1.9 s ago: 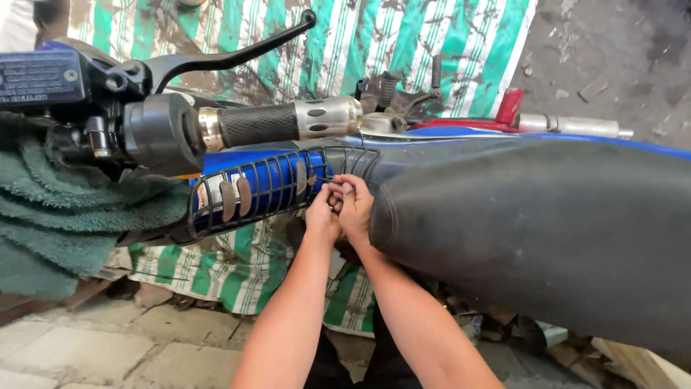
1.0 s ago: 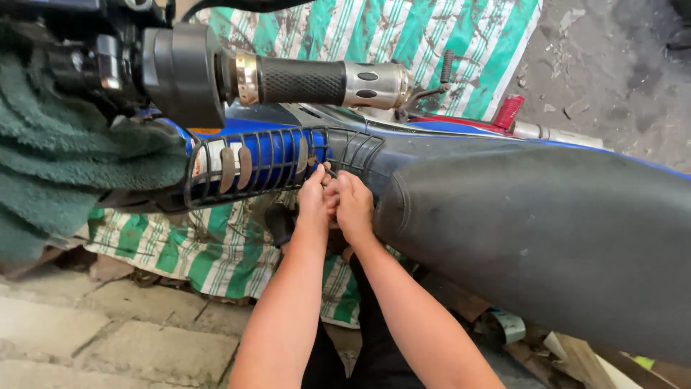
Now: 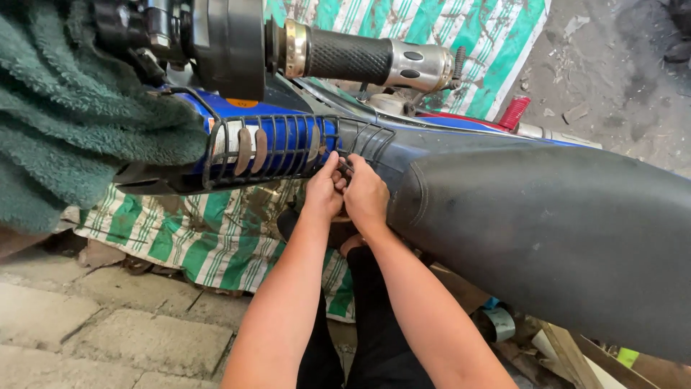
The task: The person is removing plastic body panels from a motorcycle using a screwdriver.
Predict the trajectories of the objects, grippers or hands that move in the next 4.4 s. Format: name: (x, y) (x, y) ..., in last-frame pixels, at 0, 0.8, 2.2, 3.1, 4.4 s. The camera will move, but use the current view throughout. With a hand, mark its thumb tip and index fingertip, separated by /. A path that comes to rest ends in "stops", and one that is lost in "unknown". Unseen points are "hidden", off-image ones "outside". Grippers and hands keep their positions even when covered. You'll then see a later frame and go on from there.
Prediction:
right hand: (347, 179)/(351, 154) (353, 180)/(333, 169) (348, 177)/(332, 175) (355, 168)/(367, 159) (360, 180)/(365, 154)

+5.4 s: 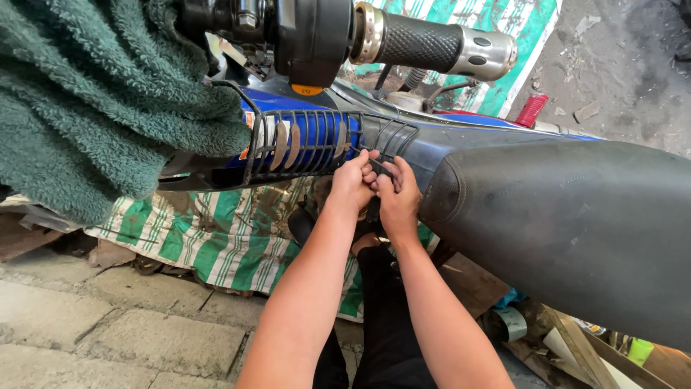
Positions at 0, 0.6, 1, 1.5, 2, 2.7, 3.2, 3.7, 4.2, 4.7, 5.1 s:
L-shaped hex key: (376, 164) (375, 159) (376, 157) (371, 158) (368, 162) (365, 158) (366, 155) (362, 153) (368, 155) (364, 151) (369, 155)
left hand: (366, 148)/(378, 152) (371, 147)/(380, 156) (368, 143)/(380, 158) (370, 147)/(381, 159) (333, 158)/(344, 168) (329, 160)/(323, 166) (306, 160)/(320, 162) stops
right hand: (384, 176)/(397, 157) (396, 163)/(407, 161) (390, 160)/(389, 146) (389, 168)/(390, 160) (383, 174)/(376, 160) (385, 161)/(380, 166) (390, 154)/(383, 161) (370, 159)/(365, 162) (391, 157)/(383, 156) (383, 157)/(384, 154) (395, 165)/(379, 157)

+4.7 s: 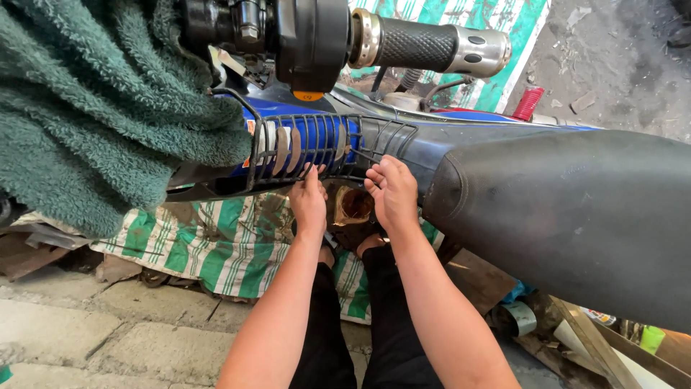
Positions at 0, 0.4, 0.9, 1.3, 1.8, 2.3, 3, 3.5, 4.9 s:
black wire luggage rack: (321, 144) (321, 144) (321, 145) (321, 148) (321, 149) (321, 150) (326, 169) (323, 221) (672, 270)
L-shaped hex key: (366, 157) (371, 160) (371, 159) (372, 158) (370, 161) (369, 164) (363, 192) hidden outside
small blue-headed bolt: (349, 148) (348, 148) (349, 149) (350, 152) (350, 152) (349, 153) (354, 177) hidden outside
left hand: (312, 165)/(324, 167) (311, 164)/(324, 166) (310, 165)/(326, 167) (315, 167)/(328, 169) (314, 168)/(328, 171) (314, 171)/(329, 172) (315, 190)/(328, 192) (303, 226)/(307, 255) (604, 260)/(628, 281)
right hand: (386, 162)/(386, 158) (398, 169)/(381, 161) (393, 165)/(412, 142) (392, 172)/(378, 165) (385, 174)/(378, 156) (385, 175)/(383, 163) (372, 212)/(371, 198) (352, 255)/(351, 241) outside

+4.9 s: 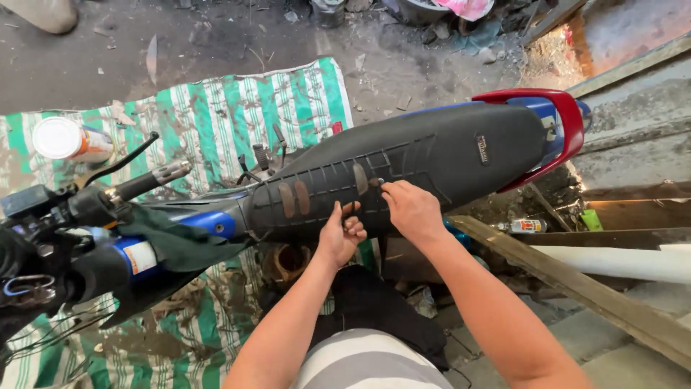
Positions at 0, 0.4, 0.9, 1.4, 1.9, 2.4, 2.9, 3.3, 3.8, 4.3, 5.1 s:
L-shaped hex key: (383, 185) (380, 179) (378, 173) (386, 172) (416, 179) (378, 249) (324, 316) hidden hidden hidden hidden
dark green towel: (184, 240) (184, 240) (184, 240) (184, 240) (184, 240) (184, 240) (184, 240) (184, 240) (223, 219) (215, 216) outside
small blue-headed bolt: (379, 182) (375, 175) (372, 173) (369, 170) (367, 166) (280, 304) hidden hidden hidden hidden hidden
left hand: (338, 201)/(359, 203) (332, 202)/(348, 211) (370, 195)/(365, 179) (375, 179)/(368, 178) (376, 167)/(373, 168) (273, 304)/(283, 299) (283, 332)/(290, 325) (258, 301)/(256, 304) (249, 233)/(243, 239) (244, 233)/(245, 241) outside
right hand: (383, 193)/(384, 188) (381, 188)/(382, 182) (381, 172)/(381, 168) (392, 176)/(390, 171) (444, 183)/(437, 176) (393, 242)/(390, 240) (327, 330)/(325, 322) (321, 316)/(320, 311) (343, 316)/(343, 315) (342, 319)/(346, 318) (293, 338)/(302, 340)

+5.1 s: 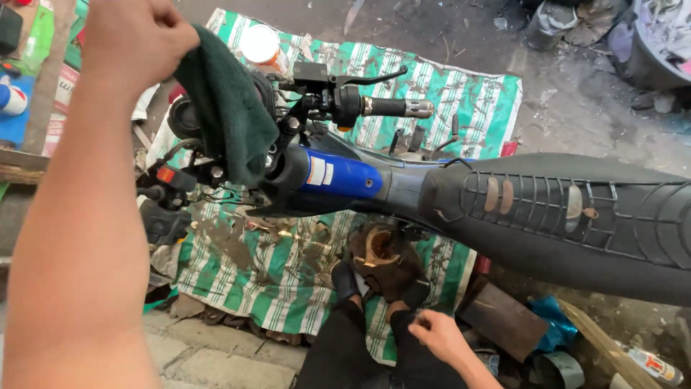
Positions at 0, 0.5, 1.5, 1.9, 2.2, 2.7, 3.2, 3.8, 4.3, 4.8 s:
L-shaped hex key: hidden hidden (415, 288) (427, 302) (416, 281) (384, 235) (382, 226) stops
dark green towel: (230, 103) (187, 11) (236, 94) (236, 94) (236, 94) hidden hidden hidden hidden hidden
small blue-headed bolt: hidden hidden hidden hidden (376, 264) hidden hidden (369, 230) stops
left hand: (181, 39)/(183, 46) (111, 5)/(58, 13) (130, 9)/(118, 14) (375, 198)/(384, 214) (385, 248)/(388, 253) (366, 217)/(369, 216) (371, 219)/(368, 203) (376, 218)/(383, 218) stops
right hand: (408, 324)/(419, 333) (239, 145)/(232, 132) (423, 304)/(420, 295) (434, 314)/(428, 304) (428, 288)/(420, 283) (397, 240)/(389, 236) (391, 230)/(386, 226) (391, 225)/(386, 221) stops

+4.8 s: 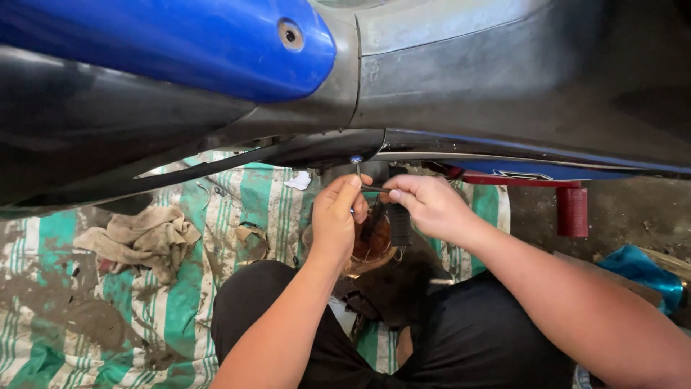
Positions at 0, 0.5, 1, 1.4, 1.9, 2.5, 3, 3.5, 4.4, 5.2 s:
L-shaped hex key: (373, 188) (371, 185) (374, 184) (377, 179) (382, 176) (301, 155) (353, 172) (304, 184) (363, 230) (360, 207)
left hand: (356, 178)/(369, 179) (354, 174)/(367, 175) (350, 172)/(363, 172) (350, 165)/(368, 172) (351, 164)/(365, 174) (331, 177)/(342, 171) (321, 180)/(334, 194) (320, 184)/(331, 205) (325, 189)/(312, 186) (333, 168)/(317, 183)
right hand: (391, 190)/(380, 192) (391, 187)/(383, 194) (403, 184)/(401, 192) (405, 181)/(411, 179) (412, 176)/(409, 148) (328, 172)/(334, 170) (350, 198)/(345, 183) (344, 207)/(352, 214) (362, 248)/(357, 249) (357, 227)/(353, 227)

